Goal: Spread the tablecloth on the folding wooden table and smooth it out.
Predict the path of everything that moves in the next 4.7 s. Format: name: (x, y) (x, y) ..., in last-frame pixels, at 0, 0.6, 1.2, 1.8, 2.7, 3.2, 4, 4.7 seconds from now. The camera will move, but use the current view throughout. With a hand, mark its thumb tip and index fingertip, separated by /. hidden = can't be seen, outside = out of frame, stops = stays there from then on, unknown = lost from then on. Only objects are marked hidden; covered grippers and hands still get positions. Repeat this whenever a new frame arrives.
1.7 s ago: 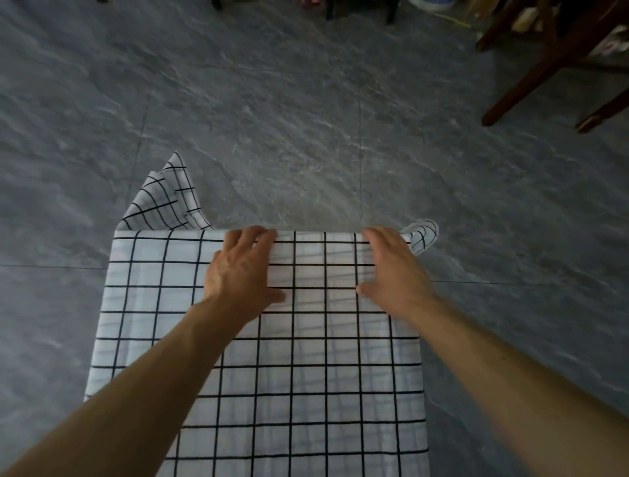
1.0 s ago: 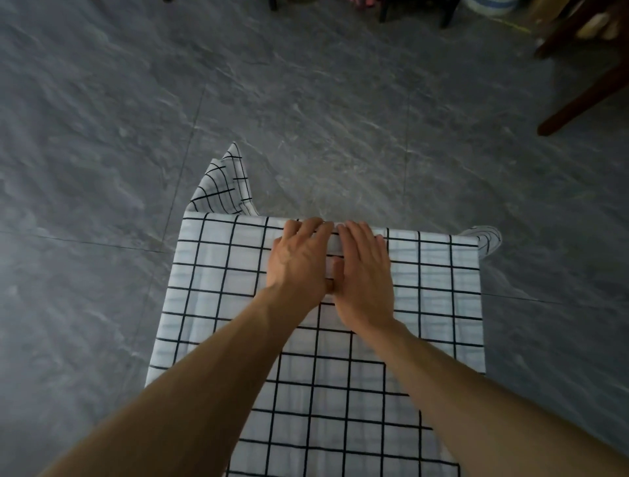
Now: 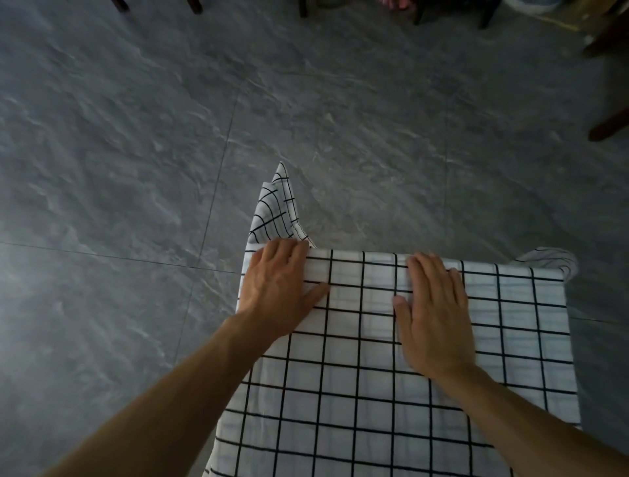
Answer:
white checkered tablecloth: (393, 408) (393, 392) (393, 423) (389, 430) (399, 464) outside outside outside
left hand: (330, 281)/(308, 238) (266, 221)/(249, 230) (270, 333)/(254, 293) (267, 343)/(249, 302) outside/(217, 453) outside outside outside
right hand: (401, 295)/(415, 259) (400, 290)/(413, 257) (400, 294)/(414, 259) (261, 461)/(277, 373) outside outside outside outside

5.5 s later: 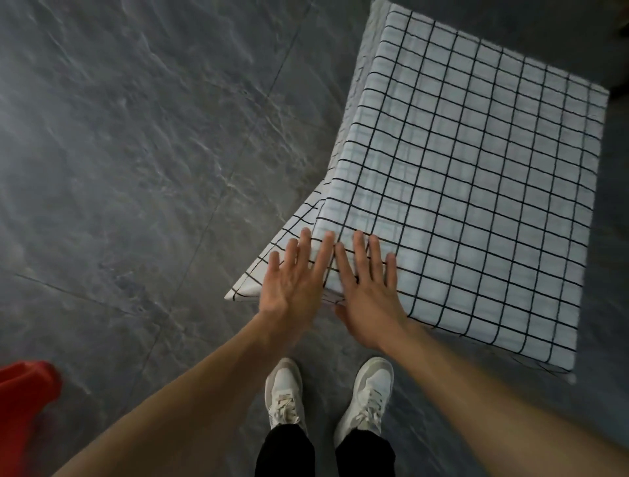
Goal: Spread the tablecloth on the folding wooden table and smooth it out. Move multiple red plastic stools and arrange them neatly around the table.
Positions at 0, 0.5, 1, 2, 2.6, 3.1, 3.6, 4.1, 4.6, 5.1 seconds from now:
white checkered tablecloth: (467, 177) (470, 175) (464, 175) (480, 176) (500, 185) stops
left hand: (313, 291)/(327, 229) (309, 291)/(327, 228) (445, 317)/(479, 270) (500, 320)/(496, 259) unknown
right hand: (332, 301)/(343, 242) (446, 329)/(455, 271) (451, 336)/(480, 280) (528, 352)/(556, 296) unknown

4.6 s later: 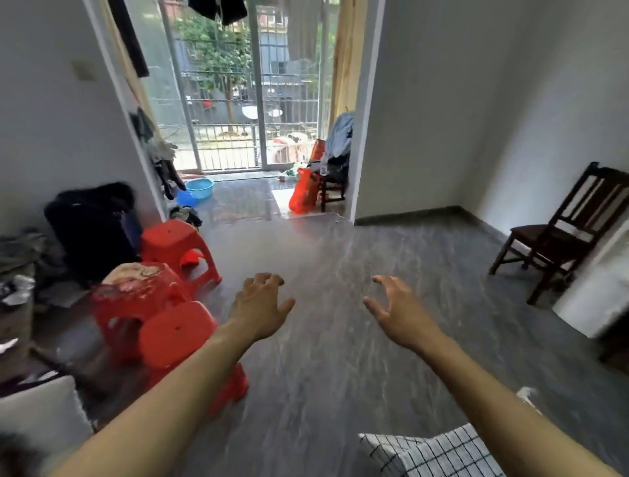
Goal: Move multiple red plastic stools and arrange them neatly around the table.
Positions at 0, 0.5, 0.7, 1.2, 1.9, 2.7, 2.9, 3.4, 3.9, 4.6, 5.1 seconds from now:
plain red plastic stool: (180, 339) (180, 339) (180, 339) (180, 339) (180, 339) (197, 327) (219, 315) (298, 304) (376, 324) (419, 344) (427, 348)
left hand: (294, 297)/(281, 280) (183, 272)/(174, 265) (164, 270)/(156, 267) (151, 272)/(138, 276) (147, 318)/(136, 319) (183, 328)/(163, 316) (205, 315)/(192, 300) (284, 303)/(278, 284) (362, 320)/(360, 298) (403, 336)/(407, 316) (410, 340)/(416, 322)
right hand: (365, 300)/(374, 280) (232, 261)/(242, 247) (214, 254)/(222, 242) (201, 248)/(204, 242) (187, 305)/(193, 294) (204, 323)/(218, 302) (225, 312)/(243, 294) (303, 307)/(325, 290) (382, 330)/(409, 320) (423, 350)/(451, 348) (429, 354)/(460, 354)

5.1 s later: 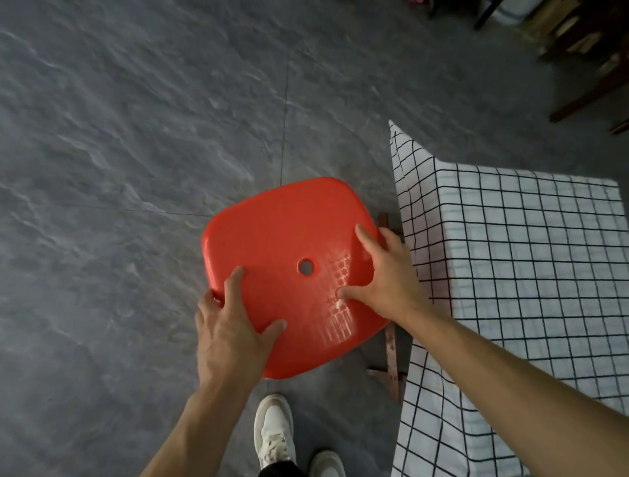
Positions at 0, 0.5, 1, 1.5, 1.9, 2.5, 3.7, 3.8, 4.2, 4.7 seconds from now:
plain red plastic stool: (305, 270) (327, 279) stops
left hand: (284, 321)/(238, 266) (372, 280)/(326, 224) unknown
right hand: (334, 293)/(361, 221) (465, 276)/(498, 209) unknown

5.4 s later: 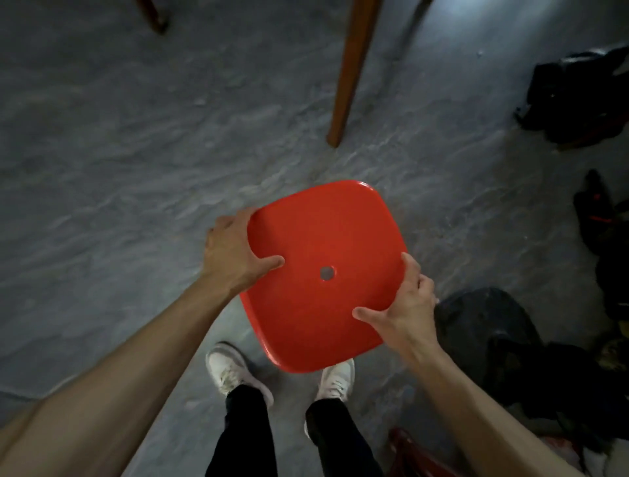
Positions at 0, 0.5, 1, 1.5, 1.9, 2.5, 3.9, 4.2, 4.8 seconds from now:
plain red plastic stool: (327, 274) outside hidden hidden outside outside hidden hidden hidden
left hand: (285, 261)/(255, 209) outside unknown
right hand: (353, 310)/(405, 250) outside unknown

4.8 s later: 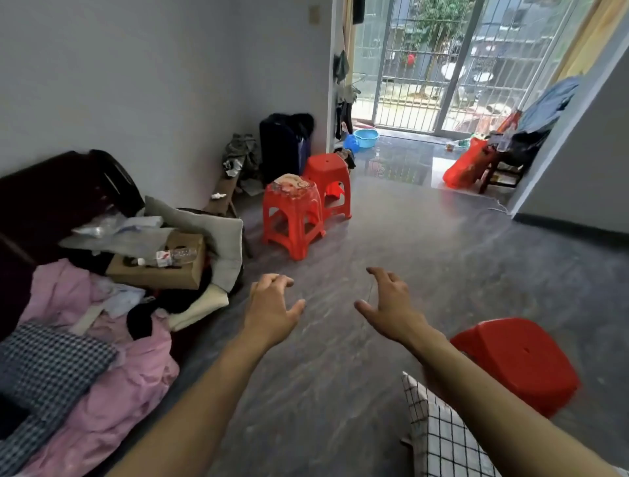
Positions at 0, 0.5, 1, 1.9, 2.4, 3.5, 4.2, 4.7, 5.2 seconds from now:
red stool with floral seat: (292, 200) (292, 200) (292, 200) (292, 200) (292, 200) (292, 200) (290, 175) (290, 162) (320, 180)
left hand: (303, 302)/(290, 285) (278, 197)/(271, 190) (281, 170)/(275, 165) (277, 136)/(272, 136) (269, 141)/(263, 142) (281, 189)/(268, 185) (287, 163)/(267, 163) (299, 147)/(281, 152) (339, 163)/(329, 180)
right hand: (355, 302)/(369, 268) (317, 199)/(328, 180) (314, 159)/(322, 147) (304, 131)/(309, 126) (298, 137)/(298, 134) (303, 188)/(307, 179) (300, 158)/(297, 151) (301, 137)/(284, 132) (331, 148)/(305, 149)

